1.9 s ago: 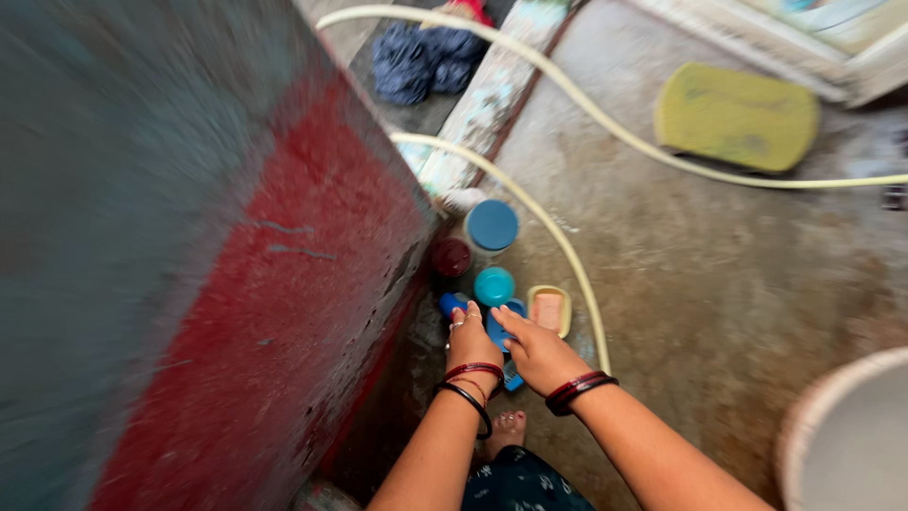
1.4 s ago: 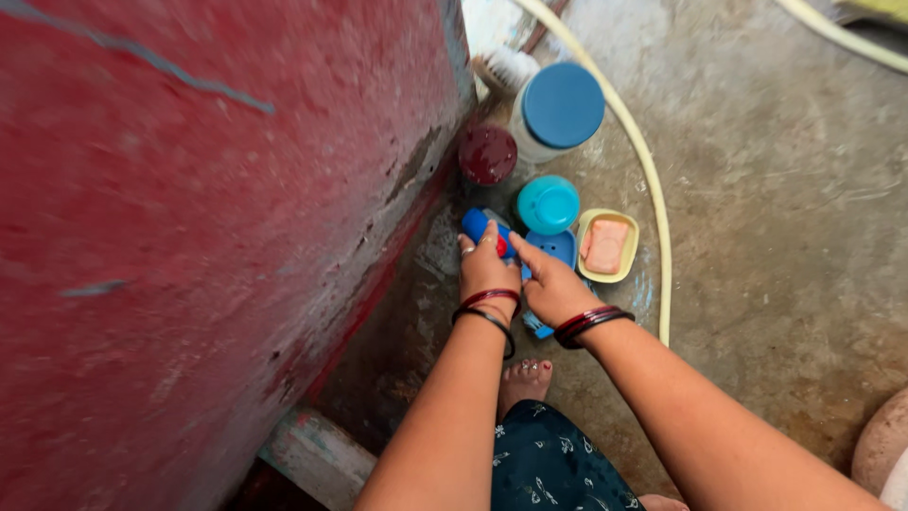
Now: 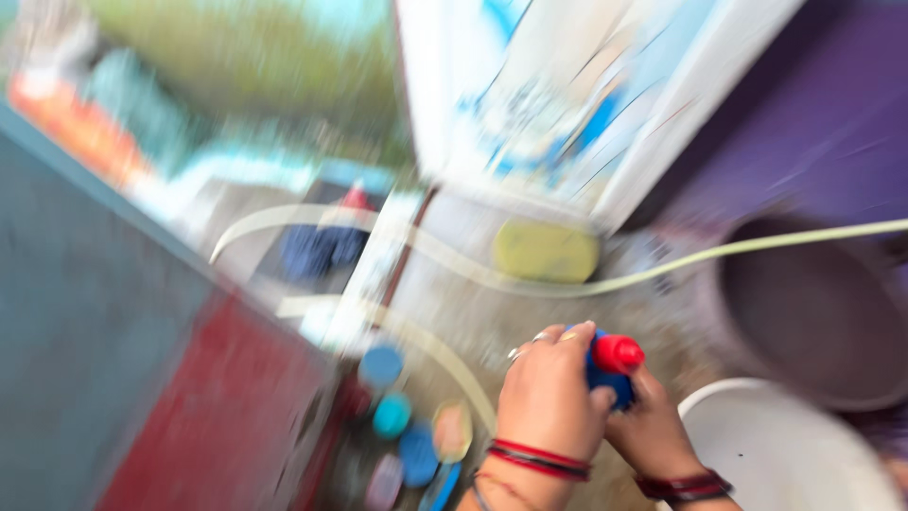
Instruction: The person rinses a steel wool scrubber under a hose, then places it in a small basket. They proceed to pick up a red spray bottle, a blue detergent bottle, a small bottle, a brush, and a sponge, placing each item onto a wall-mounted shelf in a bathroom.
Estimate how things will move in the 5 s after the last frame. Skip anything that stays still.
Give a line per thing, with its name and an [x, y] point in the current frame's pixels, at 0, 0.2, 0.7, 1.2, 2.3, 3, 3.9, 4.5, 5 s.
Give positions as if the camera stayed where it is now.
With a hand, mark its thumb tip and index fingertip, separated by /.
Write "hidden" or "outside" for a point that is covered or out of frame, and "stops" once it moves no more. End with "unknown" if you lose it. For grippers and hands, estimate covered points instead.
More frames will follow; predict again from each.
blue detergent bottle with red cap: [606, 372] [844, 363] hidden hidden hidden hidden hidden hidden hidden
left hand: [599, 391]/[584, 327] [807, 407]/[774, 276] unknown
right hand: [584, 393]/[593, 350] [818, 410]/[829, 324] unknown

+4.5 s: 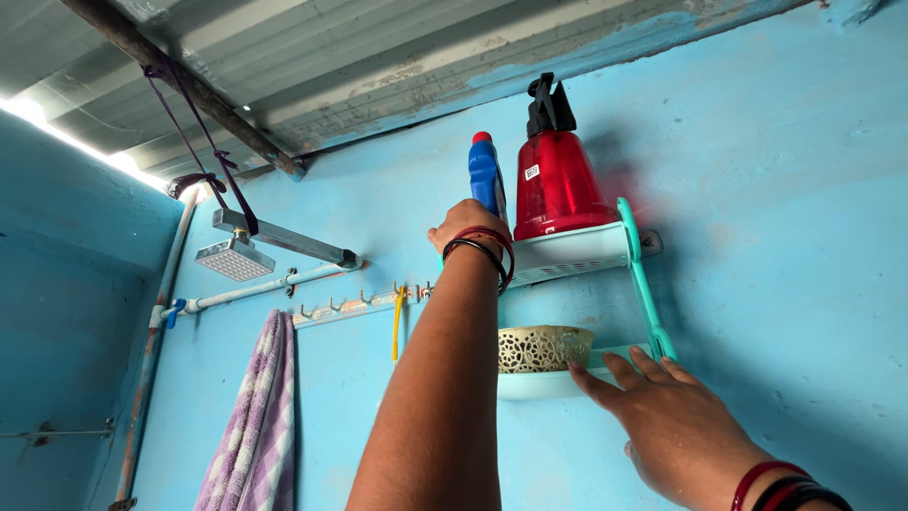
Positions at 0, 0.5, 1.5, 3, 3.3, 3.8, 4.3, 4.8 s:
blue detergent bottle with red cap: [488, 187] [488, 185] [492, 215] hidden hidden hidden hidden hidden
left hand: [496, 213]/[481, 229] [496, 219]/[476, 216] [474, 339]/[469, 305] outside unknown
right hand: [637, 436]/[578, 369] [634, 434]/[579, 367] [630, 447]/[586, 373] outside unknown

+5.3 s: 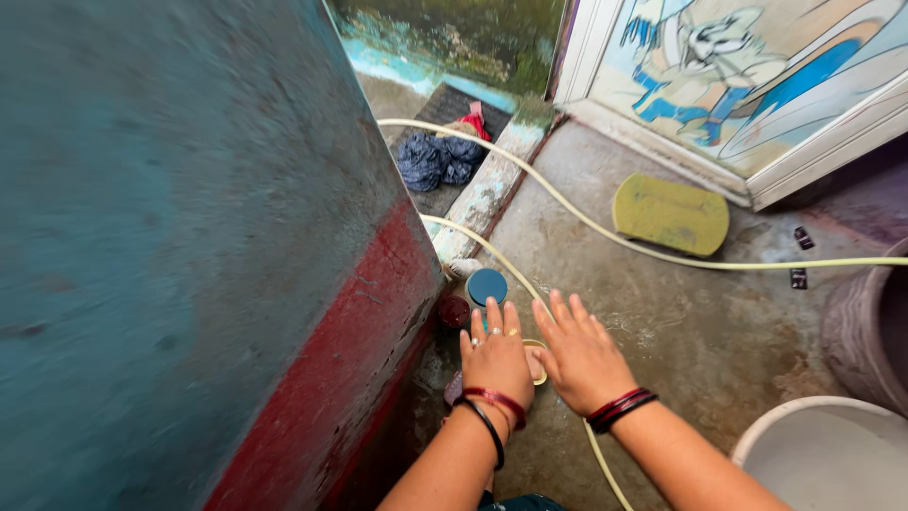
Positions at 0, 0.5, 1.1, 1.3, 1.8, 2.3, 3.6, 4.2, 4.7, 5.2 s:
small clear bottle with white cap: hidden [455, 368] [455, 368] [455, 368] hidden hidden [526, 334] [603, 332] outside hidden
blue plastic scrub brush: [507, 352] [507, 352] [507, 352] [507, 352] [507, 352] [507, 352] [517, 358] [569, 344] [828, 323] hidden
pink soap box: [454, 389] [454, 389] [454, 389] [454, 389] [454, 389] [426, 345] [443, 330] [443, 330] hidden hidden
left hand: [530, 360]/[505, 306] [494, 379]/[478, 339] [501, 359]/[489, 340] [497, 360]/[485, 341] [464, 364]/[451, 352] [456, 361]/[448, 353] [516, 373]/[504, 354] [576, 345]/[564, 325] [866, 332]/[797, 260] unknown
right hand: [539, 352]/[540, 302] [514, 375]/[509, 334] [502, 357]/[501, 333] [496, 359]/[491, 339] [470, 366]/[464, 360] [463, 357]/[453, 347] [523, 342]/[528, 333] [587, 343]/[594, 330] [886, 361]/[895, 354] unknown

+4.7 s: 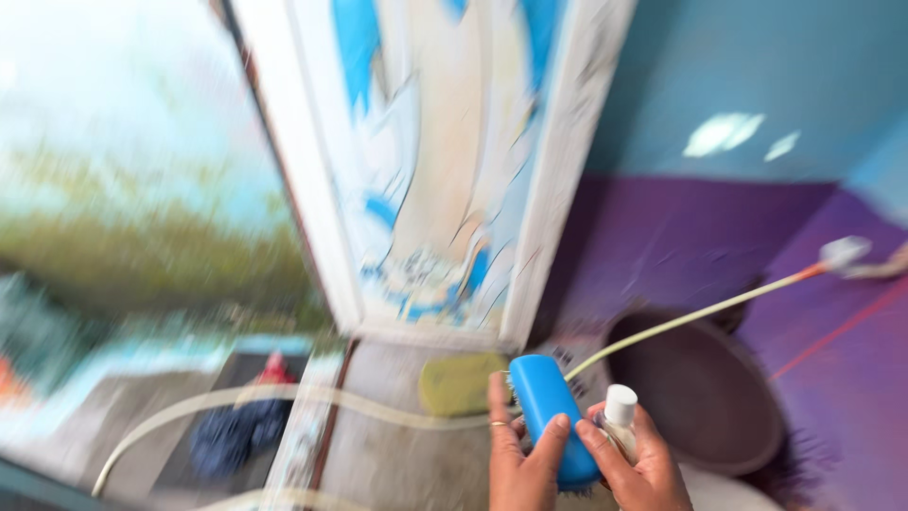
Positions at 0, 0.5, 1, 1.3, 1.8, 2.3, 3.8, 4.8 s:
small clear bottle with white cap: [619, 429] outside hidden hidden hidden hidden hidden hidden
blue plastic scrub brush: [550, 419] outside hidden hidden hidden hidden hidden hidden
left hand: [561, 422]/[508, 382] outside unknown
right hand: [589, 430]/[593, 418] outside unknown

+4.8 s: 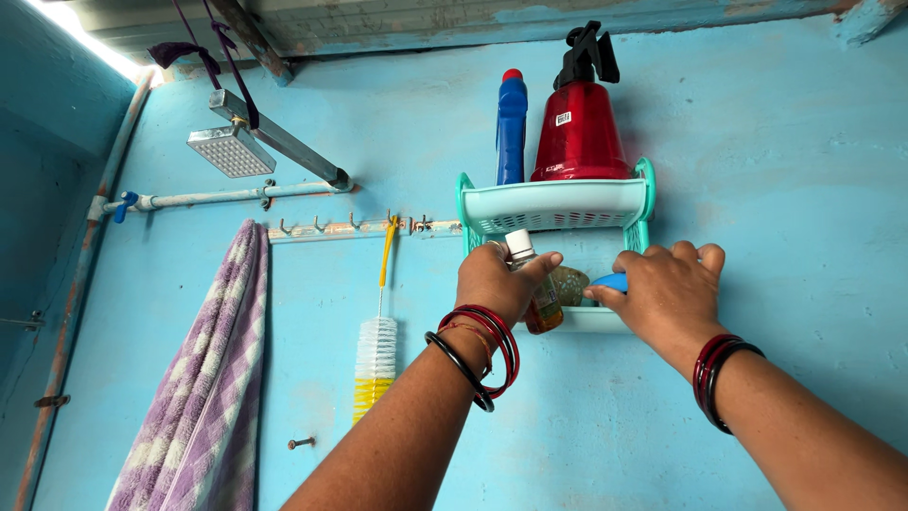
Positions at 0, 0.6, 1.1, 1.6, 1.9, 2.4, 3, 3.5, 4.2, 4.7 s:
small clear bottle with white cap: [535, 287] [535, 281] [526, 221] [490, 95] [496, 143] [493, 148] [500, 158] [511, 168] stops
left hand: [559, 259]/[522, 266] [558, 257]/[522, 263] [510, 179]/[523, 194] [490, 117]/[470, 104] [479, 147]/[468, 132] [481, 153]/[467, 156] [478, 164]/[471, 161] [541, 208]/[537, 156] [498, 306]/[491, 248] [300, 447]/[323, 352]
right hand: [586, 299]/[622, 287] [584, 301]/[624, 289] [586, 243]/[581, 173] [631, 233]/[593, 171] [635, 230]/[590, 169] [635, 233]/[590, 171] [635, 230]/[590, 172] [620, 235]/[591, 173] [513, 309]/[517, 249] [397, 409]/[409, 344]

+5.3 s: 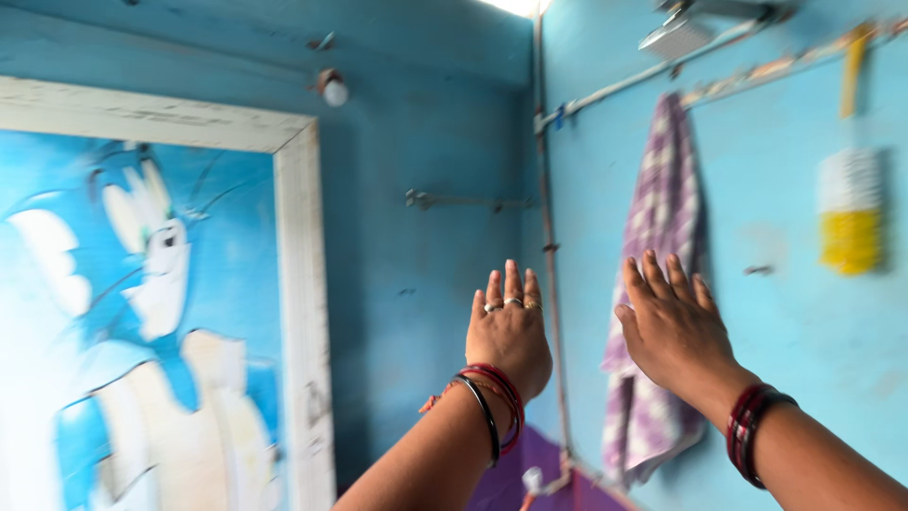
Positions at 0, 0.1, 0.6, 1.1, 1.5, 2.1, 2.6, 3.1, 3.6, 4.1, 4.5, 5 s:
left hand: [515, 342]/[525, 271] [476, 362]/[488, 290] [323, 468]/[324, 392] outside outside outside outside outside outside outside outside outside
right hand: [623, 311]/[633, 261] [578, 328]/[587, 279] [401, 421]/[411, 371] outside outside outside outside outside outside outside outside outside

